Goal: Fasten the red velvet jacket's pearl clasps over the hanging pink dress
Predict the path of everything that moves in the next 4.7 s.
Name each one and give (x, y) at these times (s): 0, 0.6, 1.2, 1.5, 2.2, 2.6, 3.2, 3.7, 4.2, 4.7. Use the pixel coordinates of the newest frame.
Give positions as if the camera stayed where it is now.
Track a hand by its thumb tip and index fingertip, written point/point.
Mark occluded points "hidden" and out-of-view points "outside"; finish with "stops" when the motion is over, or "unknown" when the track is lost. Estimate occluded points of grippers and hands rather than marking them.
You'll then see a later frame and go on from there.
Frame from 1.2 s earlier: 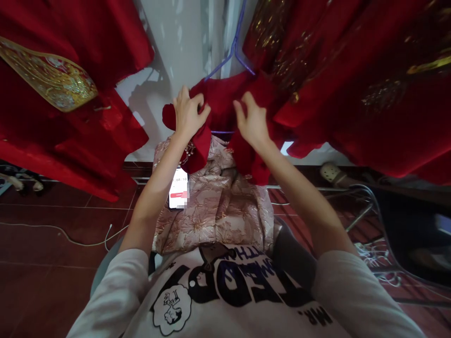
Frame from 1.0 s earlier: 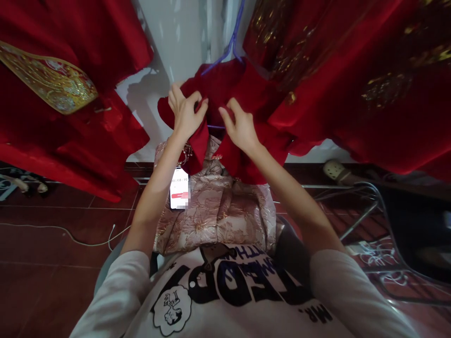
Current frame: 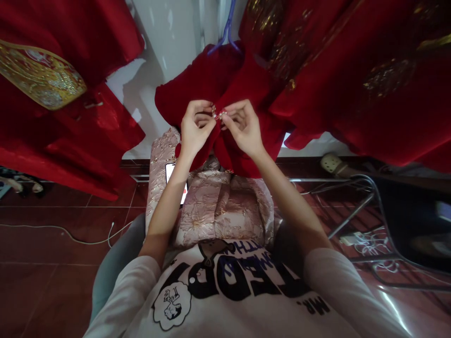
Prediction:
left hand: (220, 114)/(217, 105) (219, 125)/(217, 126) (219, 125)/(216, 127) (219, 125)/(219, 127) (213, 136)/(217, 133) (212, 127)/(218, 135) (189, 134)/(195, 134) (186, 139)/(195, 136) stops
right hand: (217, 115)/(218, 107) (219, 118)/(221, 112) (216, 119)/(221, 112) (217, 119)/(219, 109) (228, 143)/(229, 130) (231, 138)/(231, 130) (206, 154)/(218, 149) (206, 157)/(201, 155) (200, 166)/(201, 154) (201, 152)/(196, 148)

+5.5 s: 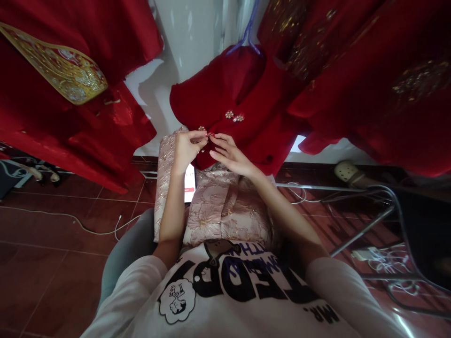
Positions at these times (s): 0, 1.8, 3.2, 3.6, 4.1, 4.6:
left hand: (205, 139)/(208, 132) (214, 160)/(208, 141) (209, 164)/(210, 159) (213, 163)/(211, 159) (209, 161)/(210, 160) (218, 165)/(209, 153)
right hand: (211, 155)/(204, 138) (233, 157)/(229, 154) (219, 158)/(212, 161) (216, 160)/(218, 157) (217, 159)/(218, 157) (218, 158)/(216, 154)

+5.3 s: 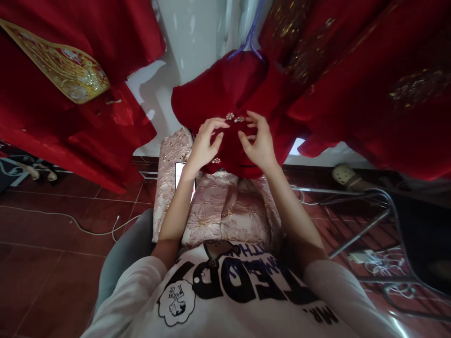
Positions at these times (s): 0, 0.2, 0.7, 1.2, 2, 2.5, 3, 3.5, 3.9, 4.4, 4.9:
left hand: (218, 133)/(227, 127) (233, 127)/(238, 117) (239, 115)/(240, 116) (209, 125)/(214, 122) (202, 136)/(203, 134) (204, 132)/(206, 129) (203, 130)/(207, 131) (206, 170)/(207, 163) (210, 162)/(211, 156) (215, 163)/(215, 159) (217, 157)/(218, 155)
right hand: (238, 133)/(244, 113) (238, 132)/(244, 113) (247, 124)/(252, 106) (249, 125)/(249, 108) (246, 127)/(246, 111) (247, 124)/(246, 110) (247, 124)/(246, 110) (243, 126)/(241, 113) (223, 166)/(217, 167) (227, 154)/(218, 146) (231, 151)/(221, 146)

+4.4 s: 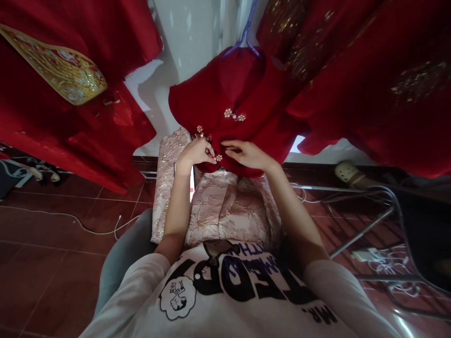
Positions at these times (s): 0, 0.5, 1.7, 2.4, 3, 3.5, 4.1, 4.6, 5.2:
red velvet jacket: (233, 107) (233, 107) (235, 98) (241, 90) (248, 100) (244, 122) stops
pink brocade dress: (222, 205) (222, 205) (222, 205) (222, 205) (224, 186) (222, 186) (222, 187) (221, 189) (225, 190)
purple clothes hanger: (244, 42) (244, 42) (244, 42) (244, 42) (244, 42) (244, 42) (244, 42) (244, 42) (255, 58)
left hand: (213, 163)/(214, 158) (215, 156)/(217, 154) (249, 101)/(238, 95) (216, 98)/(195, 85) (191, 72)/(192, 88) (178, 79)/(179, 93) (183, 80)/(184, 87) (167, 118)/(172, 117) (241, 111)/(245, 110)
right hand: (225, 153)/(216, 145) (229, 150)/(219, 146) (244, 97)/(262, 87) (266, 105)/(277, 102) (287, 101)/(300, 111) (301, 101)/(296, 97) (314, 107)/(313, 102) (297, 141)/(298, 136) (319, 113)/(314, 112)

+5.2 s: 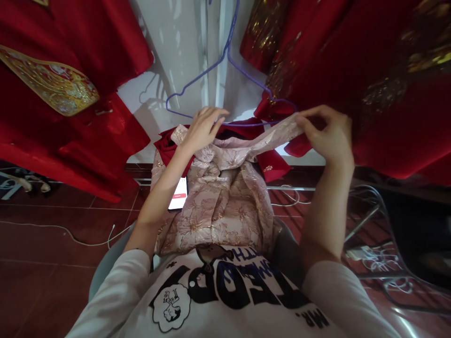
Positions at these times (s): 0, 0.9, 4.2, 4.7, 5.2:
red velvet jacket: (229, 132) (229, 132) (196, 128) (211, 125) (217, 117)
purple clothes hanger: (228, 79) (227, 81) (221, 85) (224, 74) (224, 74)
left hand: (227, 120)/(232, 119) (218, 133)/(229, 132) (147, 62)/(145, 88) (189, 95)/(183, 105) (190, 98)/(185, 107)
right hand: (297, 121)/(293, 120) (296, 110)/(293, 110) (268, 107)/(273, 115) (252, 107)/(251, 124) (256, 106)/(260, 100)

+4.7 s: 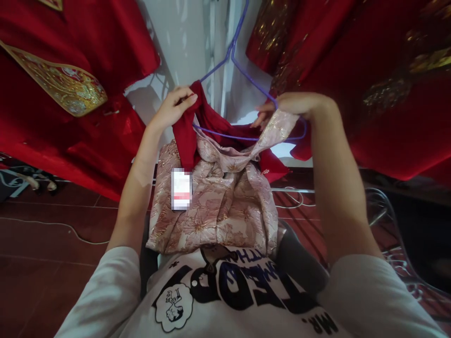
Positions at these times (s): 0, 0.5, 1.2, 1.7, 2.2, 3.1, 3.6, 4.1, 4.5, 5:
red velvet jacket: (218, 126) (225, 118) (231, 109) (235, 108) (235, 105) (230, 111) (233, 108) (230, 107) stops
left hand: (196, 96)/(189, 106) (197, 99)/(191, 108) (168, 80)/(168, 90) (182, 77)/(177, 95) (176, 82)/(171, 97) (203, 104)/(203, 111) (205, 107)/(200, 114) (200, 110)/(193, 111) (224, 117)/(220, 116) (225, 127)/(221, 117)
right hand: (258, 108)/(257, 124) (262, 107)/(266, 101) (319, 93)/(324, 84) (291, 106)/(309, 106) (293, 89)/(304, 95) (236, 108)/(242, 108) (267, 140)/(267, 139) (251, 132)/(263, 114) (249, 124)/(250, 115) (236, 136)/(235, 125)

